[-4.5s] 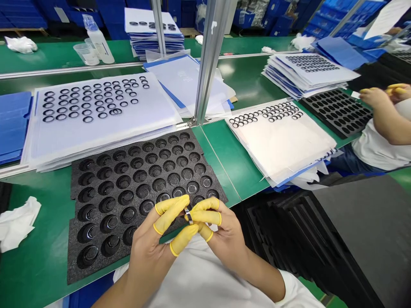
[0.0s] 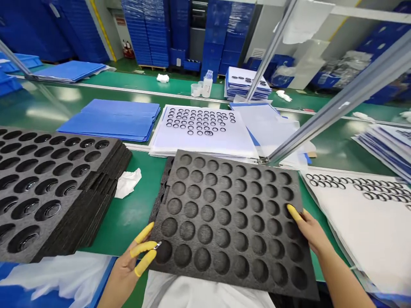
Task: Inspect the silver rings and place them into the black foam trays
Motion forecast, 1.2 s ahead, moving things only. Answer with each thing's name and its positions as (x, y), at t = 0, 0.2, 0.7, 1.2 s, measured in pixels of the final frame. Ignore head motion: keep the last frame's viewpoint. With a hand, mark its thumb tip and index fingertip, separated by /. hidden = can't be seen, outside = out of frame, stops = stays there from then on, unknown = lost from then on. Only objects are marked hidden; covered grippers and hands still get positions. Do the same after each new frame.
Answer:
empty black foam tray: (230, 218) (215, 215) (214, 210) (215, 208)
silver ring: (157, 245) (147, 232) (159, 217) (161, 216)
left hand: (152, 251)/(155, 243) (144, 240)/(145, 232) (155, 225)/(157, 217) (157, 224)/(160, 217)
right hand: (280, 199)/(278, 201) (265, 192)/(264, 191) (264, 192)/(268, 187) (264, 193)/(266, 188)

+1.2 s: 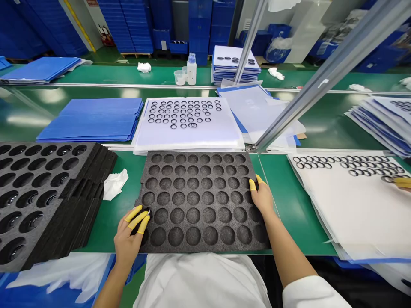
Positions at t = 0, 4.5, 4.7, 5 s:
empty black foam tray: (200, 198) (180, 197) (189, 200) (194, 201)
left hand: (144, 219)/(146, 213) (146, 285)/(162, 271) (162, 263)/(175, 255) (170, 252)/(181, 243)

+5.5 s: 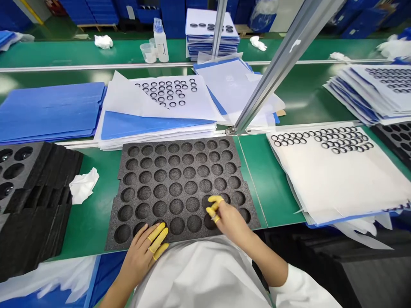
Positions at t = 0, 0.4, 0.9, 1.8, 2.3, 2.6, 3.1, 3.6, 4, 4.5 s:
silver ring: hidden (188, 221) (195, 222) hidden hidden hidden hidden (196, 224) stops
bunch of silver rings: hidden hidden hidden hidden (172, 106) (173, 109) (179, 115) (192, 177) (199, 193) (206, 205)
left hand: (163, 241)/(168, 231) (183, 236)/(189, 226) (172, 208)/(180, 202) (138, 130)/(138, 128) (155, 117)/(152, 112) (158, 116)/(154, 111) (163, 111)/(164, 118) (183, 178)/(186, 186) (183, 194)/(186, 180) (190, 214)/(190, 181)
right hand: (210, 207)/(207, 202) (194, 219)/(190, 216) (195, 222)/(189, 220) (197, 122)/(198, 118) (172, 114)/(174, 111) (170, 110)/(172, 111) (177, 111)/(176, 119) (184, 179)/(184, 184) (197, 192)/(180, 201) (212, 194)/(182, 219)

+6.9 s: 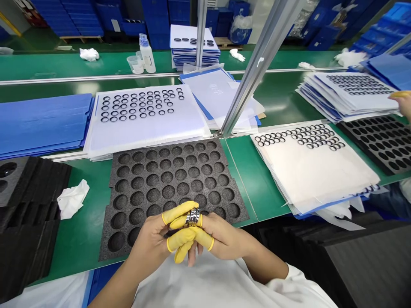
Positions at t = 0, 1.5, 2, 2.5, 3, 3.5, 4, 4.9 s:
bunch of silver rings: (193, 218) (197, 219) (193, 216) (194, 217) (194, 217) (191, 217) (192, 215) (206, 199)
left hand: (190, 232)/(195, 211) (195, 228)/(201, 210) (192, 230)/(190, 198) (191, 231)/(194, 206) (189, 233)/(192, 206) (188, 227)/(189, 202) (189, 229)/(189, 206) (179, 216)/(178, 207)
right hand: (191, 233)/(171, 238) (194, 215)/(200, 239) (193, 226)/(191, 244) (193, 227)/(186, 247) (194, 223)/(190, 242) (191, 227)/(180, 240) (188, 225)/(179, 245) (196, 209)/(182, 208)

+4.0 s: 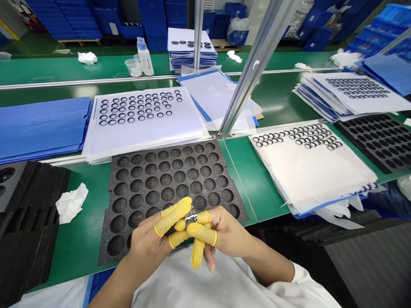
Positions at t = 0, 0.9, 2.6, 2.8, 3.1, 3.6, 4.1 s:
bunch of silver rings: (191, 217) (204, 201) hidden hidden hidden (239, 173) (198, 209)
silver ring: hidden (194, 213) (295, 146) (295, 145) (295, 143) (294, 139) hidden
left hand: (188, 232)/(187, 208) (178, 219)/(177, 210) unknown
right hand: (186, 228)/(178, 248) (194, 211)/(181, 210) (284, 153)/(289, 151) unknown

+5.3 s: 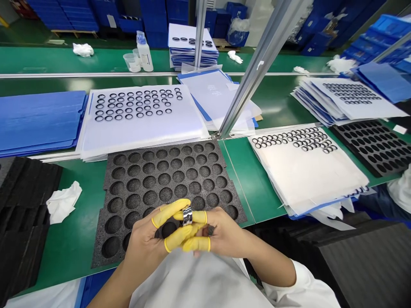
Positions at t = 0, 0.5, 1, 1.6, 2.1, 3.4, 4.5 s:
bunch of silver rings: (187, 216) (192, 217) (197, 222) (194, 216) (195, 217) (199, 210) (202, 205)
left hand: (183, 227)/(186, 204) (188, 229)/(192, 206) (189, 233)/(197, 213) (182, 234)/(190, 202) (185, 236)/(192, 201) (181, 222)/(191, 201) (184, 225)/(187, 215)
right hand: (186, 244)/(183, 245) (194, 229)/(176, 235) (197, 232)/(191, 253) (193, 230)/(177, 235) (197, 229)/(177, 232) (197, 223)/(184, 230) (202, 215)/(189, 220)

